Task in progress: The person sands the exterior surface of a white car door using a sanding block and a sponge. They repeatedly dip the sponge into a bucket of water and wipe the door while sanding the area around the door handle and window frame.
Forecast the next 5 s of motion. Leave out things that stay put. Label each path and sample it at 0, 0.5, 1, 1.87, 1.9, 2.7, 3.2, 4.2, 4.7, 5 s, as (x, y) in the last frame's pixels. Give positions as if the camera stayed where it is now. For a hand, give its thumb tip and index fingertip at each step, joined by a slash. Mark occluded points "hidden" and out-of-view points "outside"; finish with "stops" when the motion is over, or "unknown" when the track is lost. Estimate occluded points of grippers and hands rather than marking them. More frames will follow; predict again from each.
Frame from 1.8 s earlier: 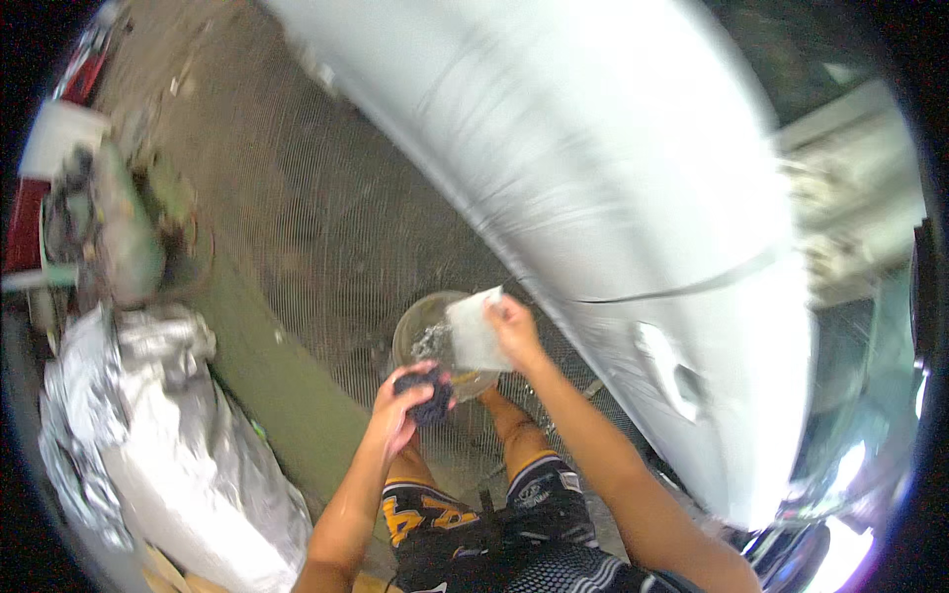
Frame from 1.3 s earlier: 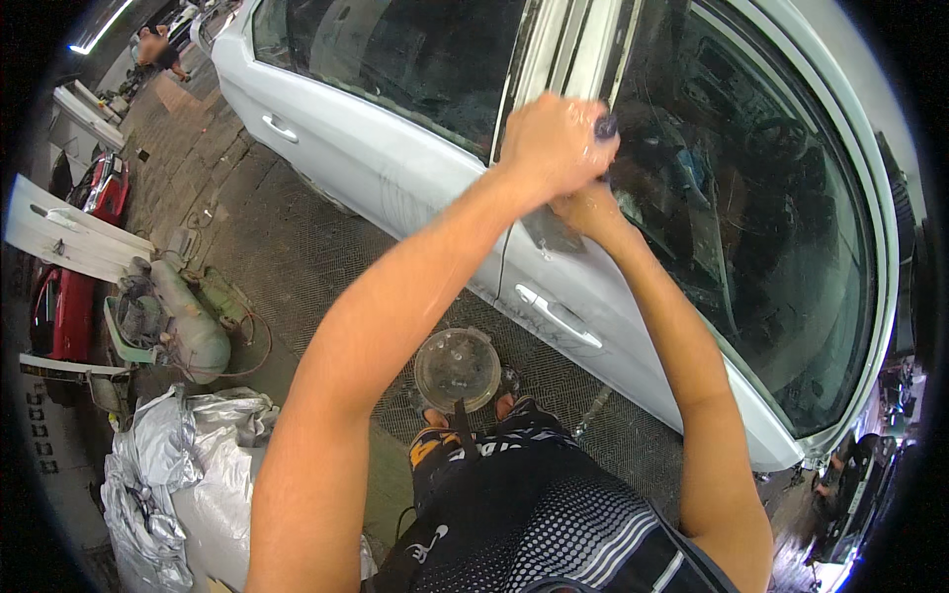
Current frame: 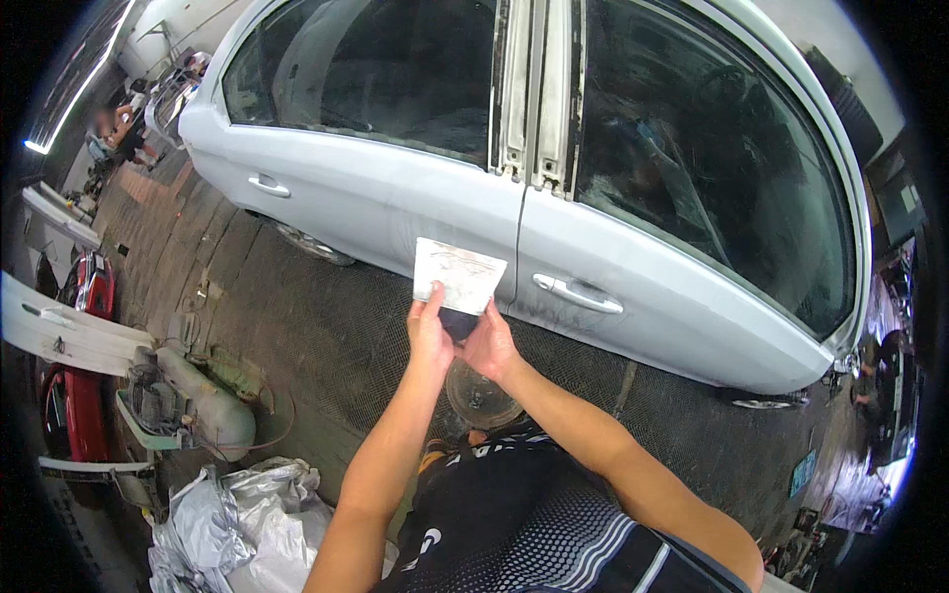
thin grey metal scraper: (458, 274) (478, 248) (474, 243) (507, 197) (506, 195) (513, 189) (436, 160) (484, 148) (487, 149) (498, 153)
dark wet sponge cloth: (458, 322) (525, 312) (565, 271) (539, 225) stops
left hand: (439, 283)/(443, 278) (449, 246)/(449, 247) (472, 222)/(460, 217) (513, 186)/(507, 180) (514, 184)/(509, 178) (520, 182)/(516, 170) (424, 160)/(422, 143) (484, 145)/(501, 132) (482, 147)/(500, 131) (486, 153)/(502, 143)
right hand: (487, 294)/(460, 297) (519, 308)/(514, 295) (555, 259)/(570, 267) (541, 220)/(537, 180) (542, 219)/(538, 180) (549, 215)/(546, 177) (544, 213)/(544, 187) (543, 214)/(544, 195) stops

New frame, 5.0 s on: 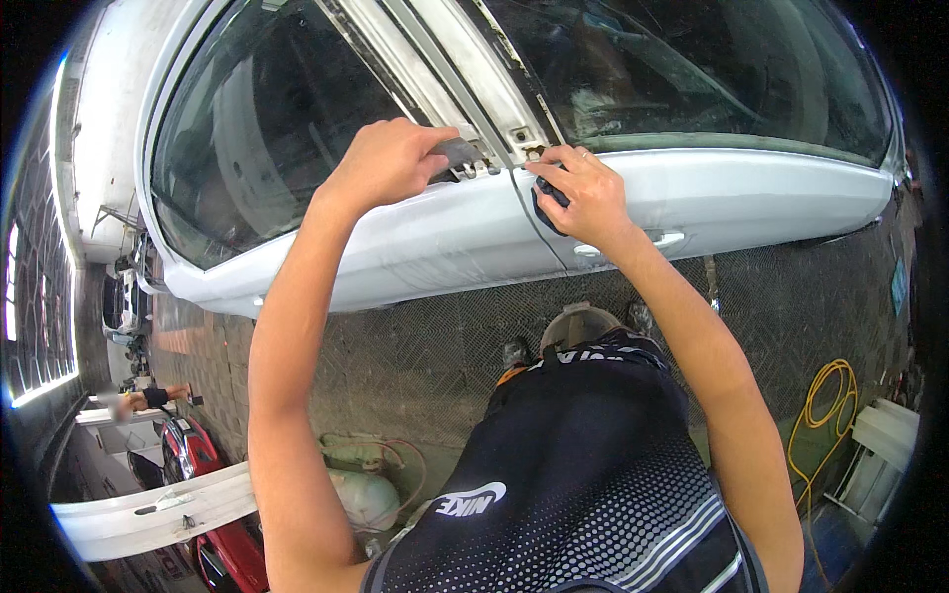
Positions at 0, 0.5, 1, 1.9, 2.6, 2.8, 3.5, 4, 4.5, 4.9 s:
thin grey metal scraper: (452, 154) (447, 161) (450, 162) (461, 159) (491, 159) (479, 157) (438, 151) (439, 167) stops
left hand: (438, 164)/(449, 140) (431, 172)/(444, 155) (434, 172)/(445, 154) (437, 163)/(455, 136) (458, 158)/(481, 146) (492, 157)/(488, 158) (425, 159)/(431, 133) (428, 177)/(438, 161) (424, 181)/(428, 163) (423, 181)/(428, 153)

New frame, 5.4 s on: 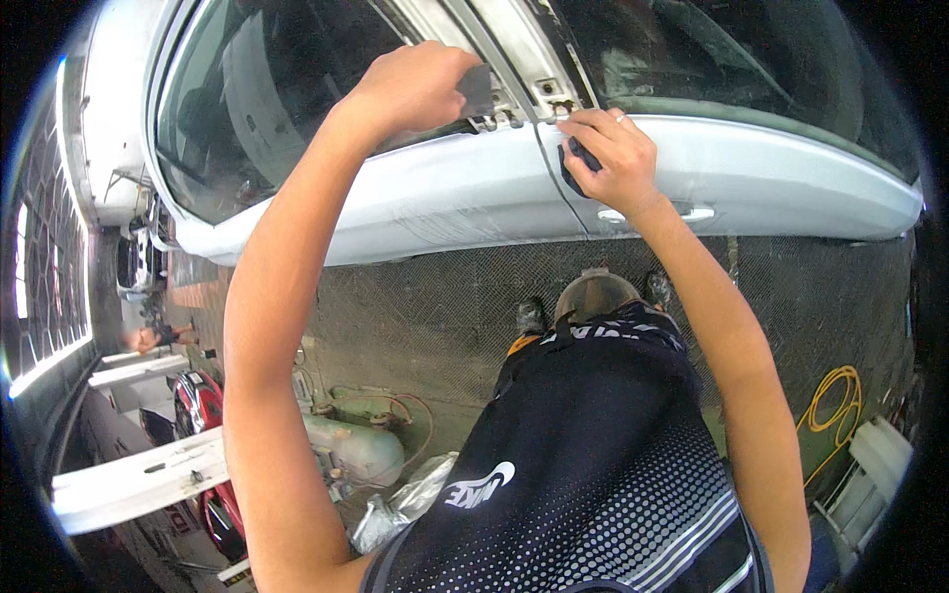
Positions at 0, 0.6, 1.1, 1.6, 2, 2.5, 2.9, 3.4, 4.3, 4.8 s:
thin grey metal scraper: (470, 93) (444, 123) (446, 272) (427, 318) (469, 290) (572, 274) (463, 331) (507, 467) (514, 186) (581, 114)
dark wet sponge cloth: (580, 163) (660, 225) (717, 282) (474, 68) (655, 157) (740, 291) (725, 267) (697, 288) (636, 289) (523, 192)
left hand: (452, 97)/(470, 70) (447, 117)/(448, 87) (445, 263)/(437, 248) (424, 312)/(419, 306) (471, 297)/(463, 285) (563, 287)/(563, 272) (466, 338)/(459, 330) (509, 465)/(496, 459) (499, 208)/(495, 189) (553, 125)/(563, 116)
right hand: (573, 149)/(567, 128) (683, 194)/(648, 187) (726, 252)/(718, 239) (469, 67)/(476, 52) (647, 133)/(654, 127) (774, 278)/(751, 270) (745, 246)/(726, 238) (687, 271)/(685, 272) (615, 303)/(638, 238) (502, 199)/(563, 119)

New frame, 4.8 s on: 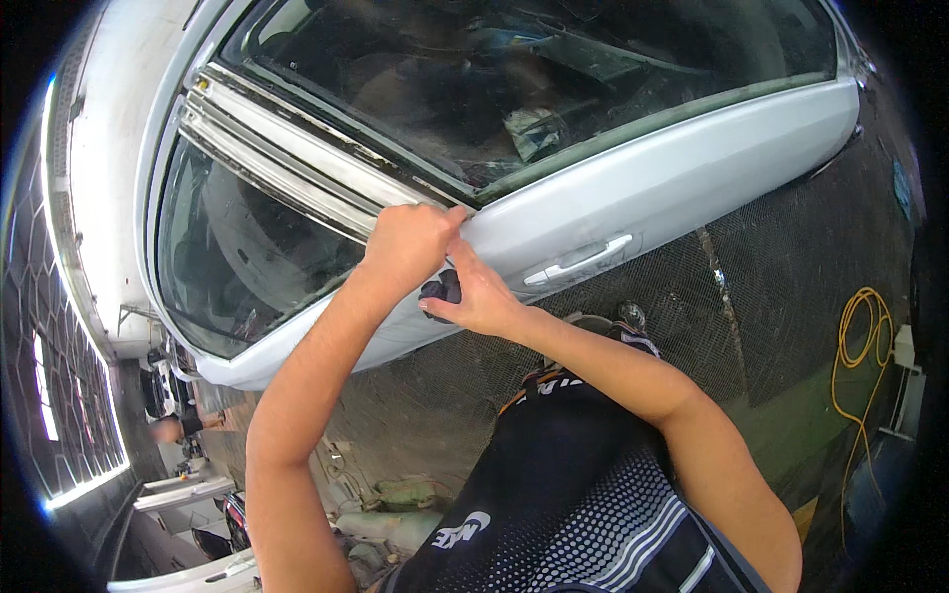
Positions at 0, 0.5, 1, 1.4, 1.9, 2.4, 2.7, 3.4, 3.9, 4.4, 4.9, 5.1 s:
thin grey metal scraper: (463, 213) hidden hidden hidden hidden hidden (408, 210) (457, 422) (496, 489) (400, 271) (476, 184) (480, 191)
dark wet sponge cloth: (440, 294) (441, 290) (439, 288) (441, 291) (443, 292) (443, 291) (449, 296) (706, 302) (700, 297) (666, 292) (703, 399) (701, 408)
left hand: (442, 233)/(448, 222) (437, 241)/(444, 227) (435, 242)/(442, 228) (428, 238)/(439, 224) (438, 245)/(443, 228) (424, 233)/(439, 219) (385, 227)/(393, 210) (455, 430)/(447, 421) (495, 498)/(484, 490) (429, 262)/(423, 249) (462, 188)/(457, 173) (470, 193)/(466, 178)
right hand: (426, 305)/(457, 219) (428, 308)/(451, 230) (431, 305)/(447, 231) (434, 307)/(445, 235) (435, 307)/(444, 231) (436, 304)/(443, 225) (443, 313)/(435, 237) (707, 278)/(698, 277) (696, 276)/(690, 279) (649, 280)/(643, 271) (701, 380)/(700, 374) (697, 390)/(694, 388)

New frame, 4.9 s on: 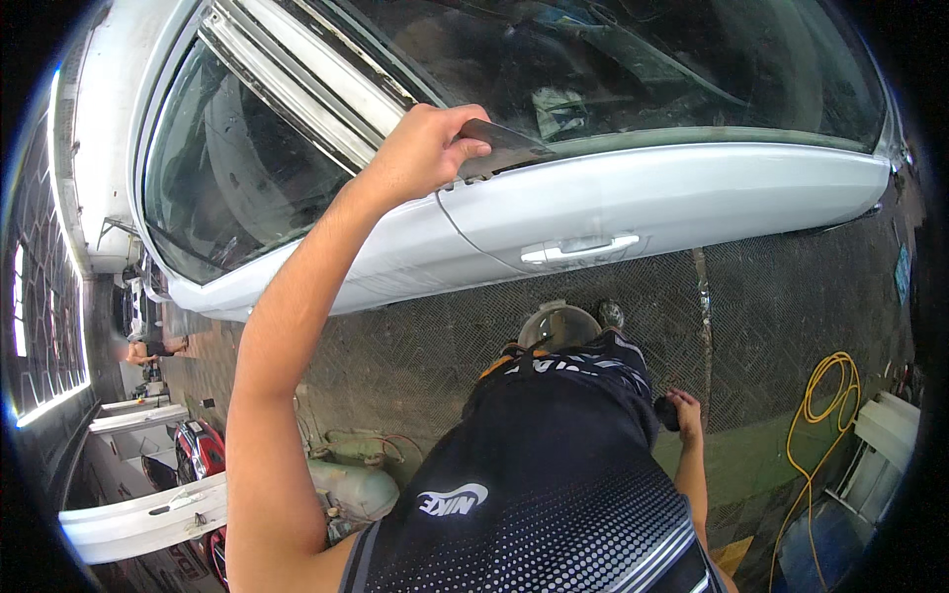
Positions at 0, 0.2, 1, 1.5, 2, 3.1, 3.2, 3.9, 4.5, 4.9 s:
thin grey metal scraper: (500, 148) (502, 157) (509, 163) (510, 158) (381, 321) (440, 171) (441, 169) (433, 169) (363, 288) (354, 230)
dark wet sponge cloth: (667, 412) (663, 420) (674, 395) (677, 391) (701, 362) (706, 409) (706, 410) (701, 369) (700, 366) (699, 313)
left hand: (484, 150)/(481, 133) (491, 156)/(491, 140) (490, 159)/(497, 151) (489, 157)/(496, 146) (376, 331)/(367, 330) (416, 178)/(414, 170) (417, 175)/(416, 167) (417, 168)/(410, 160) (361, 295)/(356, 293) (348, 237)/(342, 234)
right hand: (669, 394)/(668, 388) (662, 402)/(660, 399) (677, 377)/(677, 374) (681, 373)/(678, 371) (711, 335)/(699, 343) (710, 384)/(700, 392) (711, 386)/(701, 395) (707, 341)/(699, 350) (707, 336)/(695, 347) (703, 290)/(695, 298)

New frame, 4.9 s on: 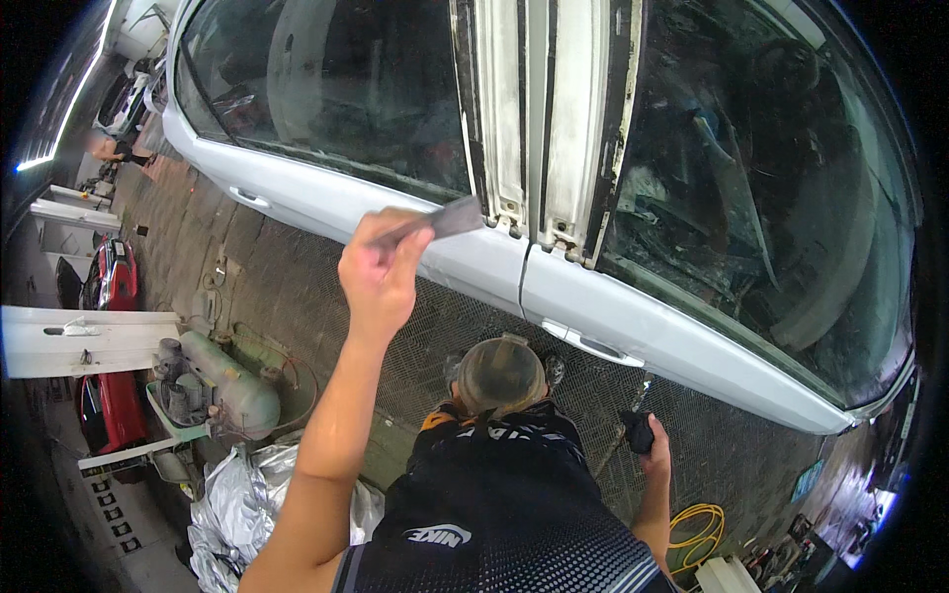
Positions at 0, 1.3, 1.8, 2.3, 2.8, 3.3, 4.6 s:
thin grey metal scraper: (433, 225) (571, 255) (403, 183) (369, 415) (432, 436) (443, 433) (372, 447)
dark wet sponge cloth: (638, 431) (642, 445) (628, 455) (597, 419) (498, 379) (500, 392) (457, 230)
left hand: (423, 229)/(416, 219) (542, 234)/(559, 235) (407, 211)/(395, 187) (359, 416)/(354, 409) (424, 437)/(422, 434) (429, 436)/(432, 432) (368, 446)/(363, 438)
right hand: (653, 417)/(642, 417) (656, 428)/(645, 430) (645, 439)/(629, 438) (601, 408)/(597, 398) (496, 387)/(499, 375) (485, 389)/(494, 384) (435, 233)/(439, 187)

